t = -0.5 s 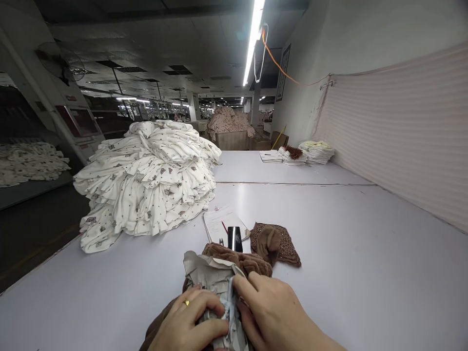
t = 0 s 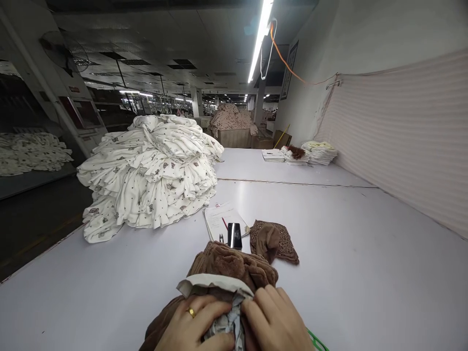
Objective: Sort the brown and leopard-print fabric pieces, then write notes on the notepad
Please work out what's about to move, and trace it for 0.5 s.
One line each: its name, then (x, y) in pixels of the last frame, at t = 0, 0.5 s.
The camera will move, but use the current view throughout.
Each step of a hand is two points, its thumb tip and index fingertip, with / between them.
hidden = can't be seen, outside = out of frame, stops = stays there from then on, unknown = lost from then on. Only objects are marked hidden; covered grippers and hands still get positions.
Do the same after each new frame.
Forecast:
bundle of brown fabric pieces: (216, 291) (228, 290)
right hand: (249, 310)/(245, 313) (249, 313)/(245, 326)

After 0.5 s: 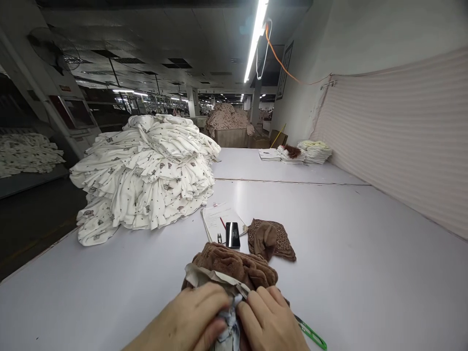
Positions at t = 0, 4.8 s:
bundle of brown fabric pieces: (227, 288) (141, 249)
right hand: (247, 309)/(244, 321) (221, 262)/(220, 254)

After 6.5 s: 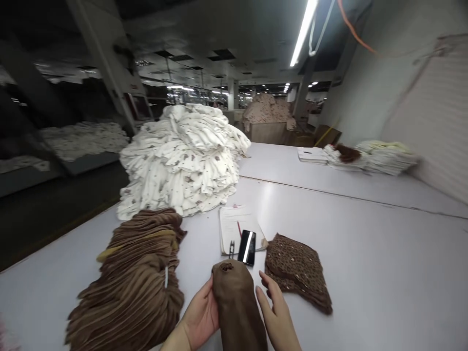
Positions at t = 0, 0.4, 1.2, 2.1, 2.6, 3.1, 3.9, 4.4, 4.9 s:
plain brown fabric piece: (238, 304) (201, 307) (210, 344) (321, 219) (294, 247) (344, 244) (291, 253) (365, 288) (324, 317)
stack of leopard-print fabric pieces: (296, 273) (296, 273) (296, 273) (296, 273) (293, 272) (291, 274) (288, 278) (290, 289) (266, 326)
leopard-print fabric piece: hidden hidden hidden hidden hidden (328, 239) (305, 278) (356, 292) outside
left hand: (219, 275)/(237, 279) (185, 292)/(193, 284) (196, 303)/(197, 303) unknown
right hand: (259, 287)/(258, 273) (223, 315)/(228, 291) (235, 300)/(244, 324) (325, 243)/(317, 232) (291, 262)/(290, 260) (351, 235)/(345, 236) (298, 263)/(297, 265) (365, 285)/(357, 280) (265, 324)/(260, 308)

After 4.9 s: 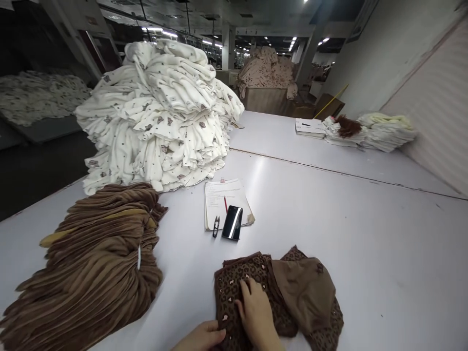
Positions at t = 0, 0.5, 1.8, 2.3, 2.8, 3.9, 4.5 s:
stack of leopard-print fabric pieces: (245, 297) (226, 311) (227, 304) (226, 304) (230, 301) (227, 313) (213, 314)
left hand: (227, 324)/(229, 324) (195, 308)/(192, 313) unknown
right hand: (244, 296)/(241, 281) (211, 296)/(212, 302) (259, 281)/(260, 284) (258, 299)/(264, 310) (260, 309)/(262, 307) (227, 302)/(221, 298) (211, 318)/(211, 330)

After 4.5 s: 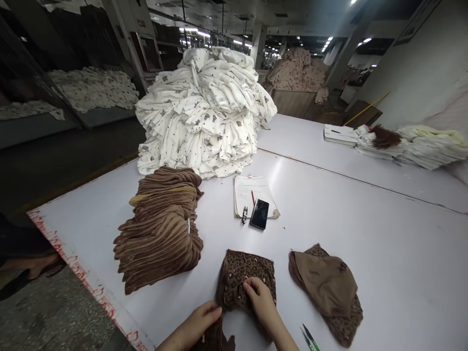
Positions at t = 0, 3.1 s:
stack of leopard-print fabric pieces: (247, 280) (224, 301)
leopard-print fabric piece: (216, 336) (197, 346)
left hand: (222, 309)/(224, 313) (203, 325)/(205, 323)
right hand: (246, 283)/(245, 291) (212, 338)/(202, 327)

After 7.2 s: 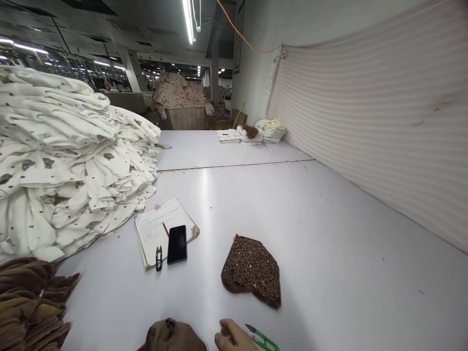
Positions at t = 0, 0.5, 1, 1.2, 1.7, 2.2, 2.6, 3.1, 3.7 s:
plain brown fabric piece: hidden (248, 273) (250, 241) (250, 241) hidden hidden hidden hidden hidden
stack of leopard-print fabric pieces: hidden (223, 254) (233, 242) (233, 242) (233, 242) hidden hidden hidden hidden
black smartphone: (177, 244) (177, 244) (177, 244) (174, 243) (210, 238) (223, 236) stops
black thread snips: (159, 257) (159, 257) (149, 255) (147, 252) (147, 253) (125, 239) (142, 231) (135, 228) (137, 227)
red pencil: (166, 230) (166, 230) (166, 230) (166, 230) (166, 230) (166, 230) (158, 231) (164, 227) (180, 228)
right hand: (213, 337)/(215, 325) (274, 255)/(264, 253) (217, 248)/(217, 239) (172, 247)/(182, 232) (209, 243)/(212, 228) (190, 236)/(186, 227) (165, 236)/(157, 230) (171, 232)/(164, 229) (165, 227)/(165, 227)

